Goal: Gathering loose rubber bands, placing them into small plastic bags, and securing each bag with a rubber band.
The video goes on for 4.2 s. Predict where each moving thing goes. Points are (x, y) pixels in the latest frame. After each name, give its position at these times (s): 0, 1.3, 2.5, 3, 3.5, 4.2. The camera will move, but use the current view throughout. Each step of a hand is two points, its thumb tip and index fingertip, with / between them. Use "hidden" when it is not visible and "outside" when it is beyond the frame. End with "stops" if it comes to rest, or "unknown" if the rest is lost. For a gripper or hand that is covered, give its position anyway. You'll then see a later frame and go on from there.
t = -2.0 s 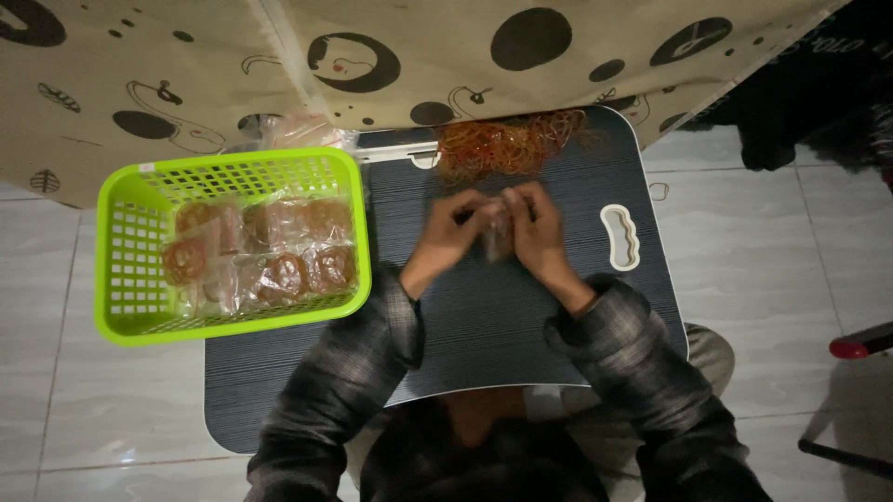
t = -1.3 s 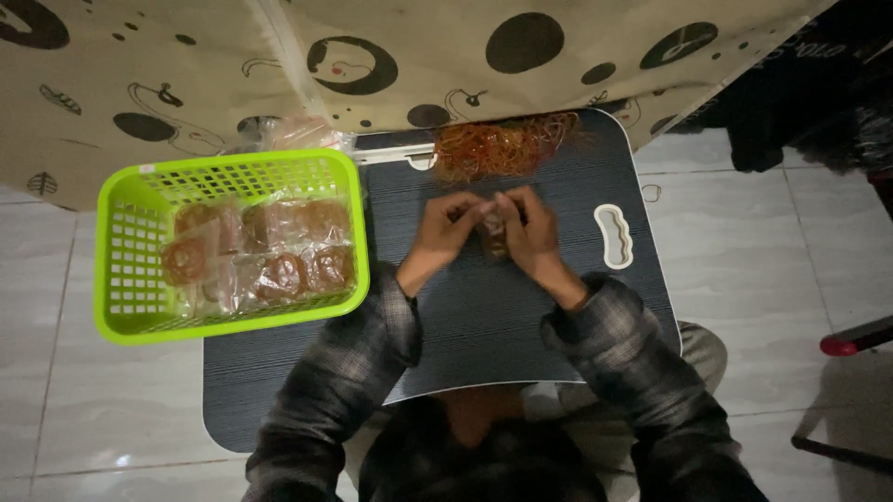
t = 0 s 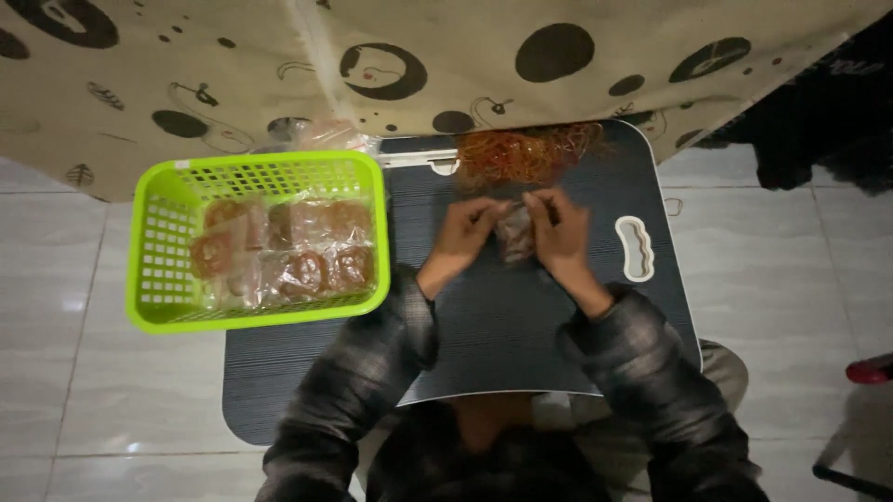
small plastic bag filled with rubber bands: (515, 233) (267, 278) stops
empty clear plastic bag: hidden hidden (357, 126) (490, 172) (508, 186) (517, 217)
left hand: (502, 203)/(512, 211) (500, 207)/(515, 203) (498, 213)/(506, 194) (489, 210)/(496, 171) (484, 182)/(503, 183) (524, 245)/(523, 175)
right hand: (530, 194)/(528, 202) (312, 155)/(298, 149) (387, 127)/(386, 122) (518, 185)/(520, 182) (538, 192)/(530, 188) (513, 208)/(517, 216)

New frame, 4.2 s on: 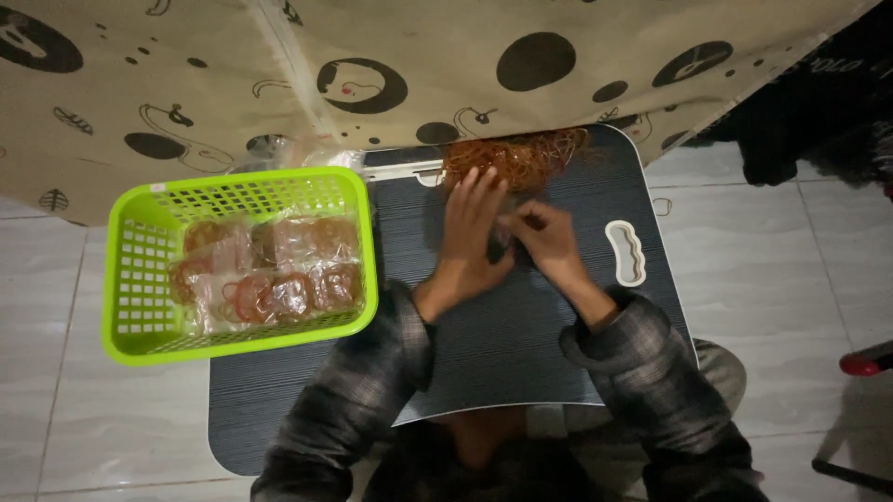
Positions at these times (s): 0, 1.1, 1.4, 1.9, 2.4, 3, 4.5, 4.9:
empty clear plastic bag: (502, 226) (491, 212) (488, 203) (489, 218) (482, 217) stops
left hand: (510, 254)/(506, 184) (482, 235)/(478, 200) (478, 228)/(456, 175) (481, 234)/(483, 204) (480, 229)/(477, 202) (480, 223)/(475, 200) (484, 230)/(477, 197) (486, 232)/(476, 194)
right hand: (498, 217)/(502, 225) (485, 235)/(482, 228) (514, 212)/(505, 205) (481, 240)/(480, 232) (490, 232)/(484, 220) (493, 225)/(488, 220) (492, 228)/(482, 225) (492, 226)/(485, 216)

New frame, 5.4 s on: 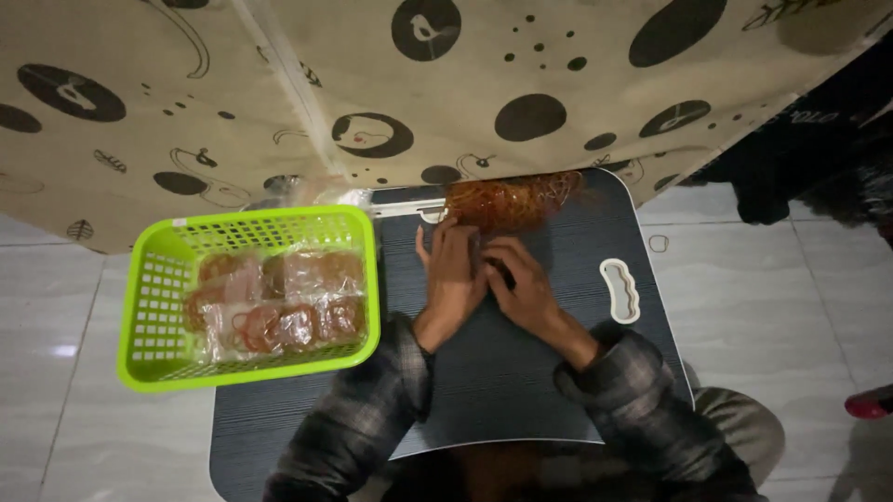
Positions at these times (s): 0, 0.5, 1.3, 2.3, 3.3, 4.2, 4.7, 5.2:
empty clear plastic bag: (479, 250) (473, 251) (470, 248) (452, 247) stops
left hand: (484, 268)/(475, 233) (483, 256)/(477, 233) (480, 256)/(475, 233) (464, 249)/(454, 225) stops
right hand: (488, 263)/(480, 254) (512, 242)/(509, 223) (532, 229)/(529, 229) (518, 247)/(516, 232) (490, 322)/(504, 319) (529, 238)/(530, 223) (523, 239)/(521, 238) (489, 296)/(493, 299)

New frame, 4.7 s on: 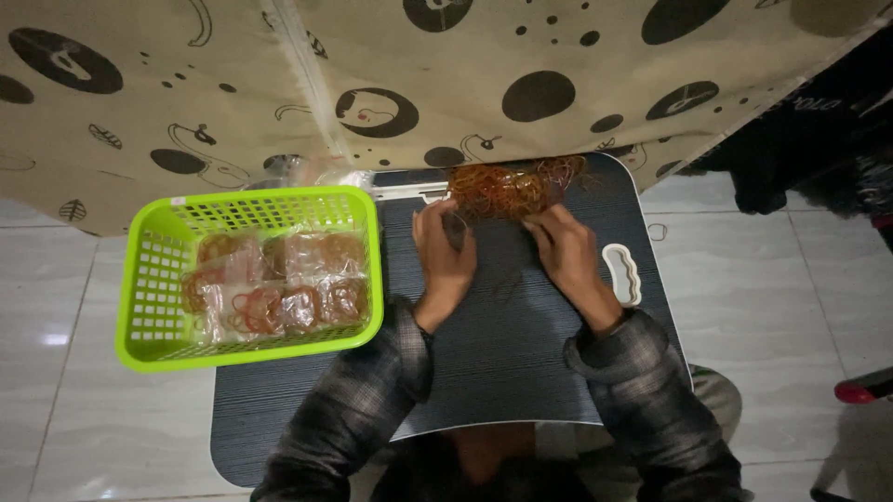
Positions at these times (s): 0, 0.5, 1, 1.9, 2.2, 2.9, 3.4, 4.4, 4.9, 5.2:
right hand: (527, 222)/(525, 221) (493, 278)/(497, 282) (526, 231)/(526, 221) (514, 243)/(517, 236) (515, 244)/(520, 244) (518, 243)/(517, 243) (497, 294)/(500, 294) (527, 226)/(526, 225) (501, 258)/(505, 256) (494, 273)/(499, 271)

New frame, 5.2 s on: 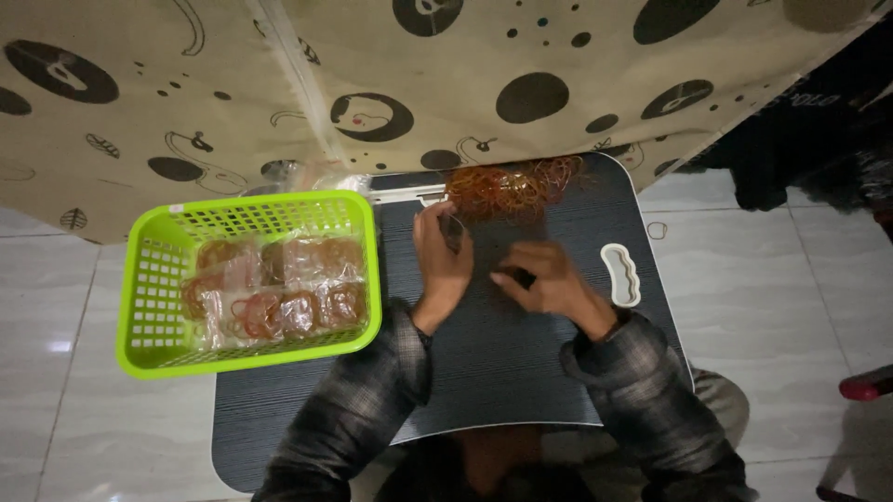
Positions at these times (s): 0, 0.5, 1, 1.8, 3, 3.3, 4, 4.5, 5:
right hand: (491, 274)/(497, 271) (530, 235)/(531, 232) (543, 219)/(542, 218) (501, 269)/(500, 267) (519, 233)/(521, 234) (525, 230)/(526, 233) (524, 230)/(525, 215) (515, 241)/(528, 221) (522, 228)/(523, 231)

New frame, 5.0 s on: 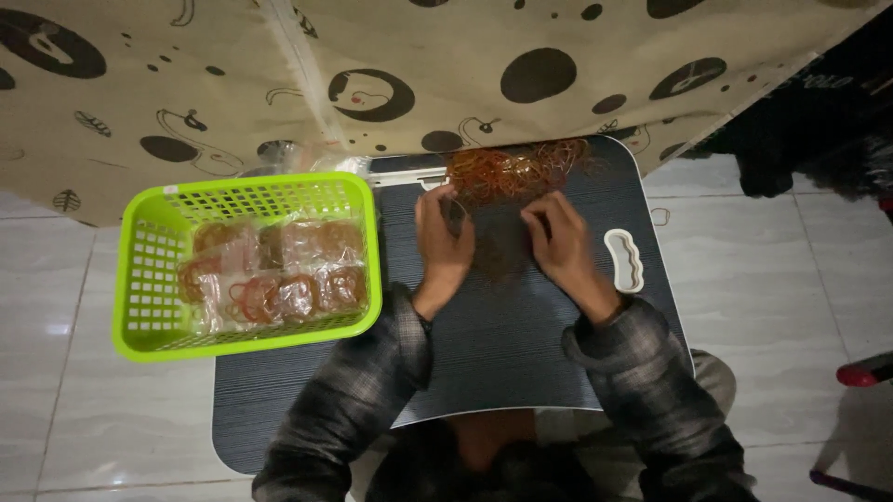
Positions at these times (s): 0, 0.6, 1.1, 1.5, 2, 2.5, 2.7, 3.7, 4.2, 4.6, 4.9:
right hand: (524, 212)/(526, 215) (496, 247)/(498, 240) (532, 208)/(532, 205) (548, 197)/(547, 196) (540, 206)/(540, 202) (490, 277)/(489, 264) (515, 238)/(519, 233) (544, 219)/(543, 202) (498, 253)/(496, 251) (502, 241)/(498, 236) (503, 239)/(503, 229)

